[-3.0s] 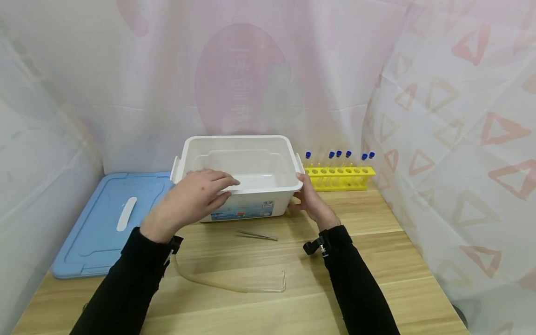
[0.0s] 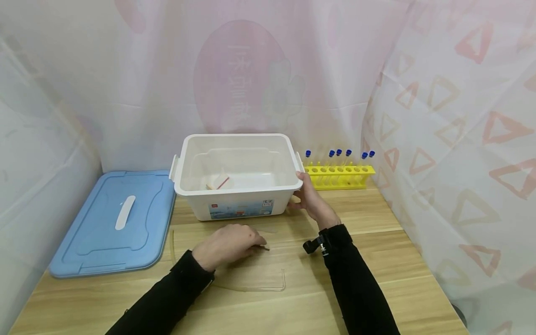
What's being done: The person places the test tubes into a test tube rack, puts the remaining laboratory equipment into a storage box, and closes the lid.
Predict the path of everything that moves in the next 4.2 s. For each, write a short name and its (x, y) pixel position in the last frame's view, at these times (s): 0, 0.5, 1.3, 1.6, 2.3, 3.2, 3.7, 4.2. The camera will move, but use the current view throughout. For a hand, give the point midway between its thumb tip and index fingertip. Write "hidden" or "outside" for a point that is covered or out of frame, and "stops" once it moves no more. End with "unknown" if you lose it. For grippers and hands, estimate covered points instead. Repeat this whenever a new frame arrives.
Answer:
metal tweezers: (256, 245) (249, 255) (246, 237) (242, 227) (229, 198) (215, 177) (222, 171) (225, 170)
left hand: (253, 250) (238, 252) (239, 236) (235, 227) (225, 200) (209, 181) (214, 175) (219, 169)

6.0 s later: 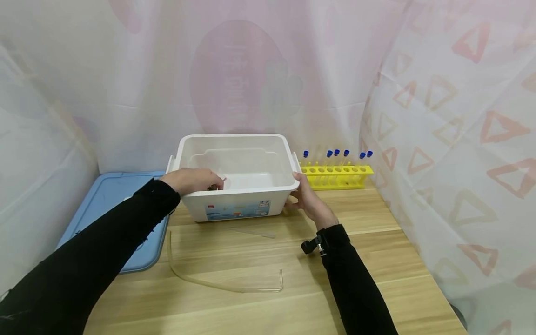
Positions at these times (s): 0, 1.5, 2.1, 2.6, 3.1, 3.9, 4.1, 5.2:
rubber hose with bent glass tip: (207, 283) (207, 283) (207, 283) (207, 283) (207, 283) (207, 283) (220, 289) (225, 282)
left hand: (210, 192) (210, 179) (213, 194) (219, 212) (228, 238) (220, 275) stops

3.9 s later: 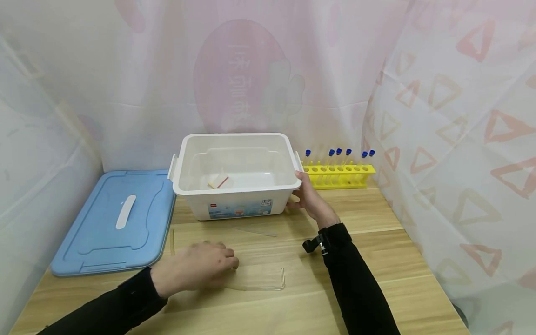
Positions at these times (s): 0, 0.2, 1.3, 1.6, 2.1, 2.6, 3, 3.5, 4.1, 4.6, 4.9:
rubber hose with bent glass tip: (219, 285) (222, 284) (227, 278) (229, 268) (231, 249) (235, 237) (230, 223) (229, 201) (233, 169) (242, 133) hidden
left hand: (222, 273) (220, 278) (220, 274) (221, 266) (224, 248) (227, 237) (228, 226) (224, 205) (227, 174) (232, 135) unknown

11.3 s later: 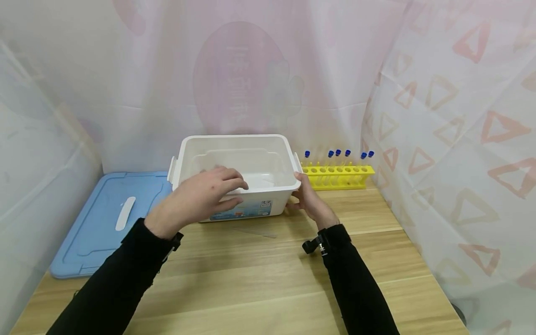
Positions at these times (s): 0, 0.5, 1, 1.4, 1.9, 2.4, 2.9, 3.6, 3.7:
clear glass rod: (256, 234) (256, 234) (256, 234) (256, 234) (265, 234) (256, 242) (248, 255) (247, 244) (247, 244)
left hand: (236, 197) (246, 213) (256, 227) (258, 232) (255, 237) (249, 244) (240, 251) (240, 244) (240, 244)

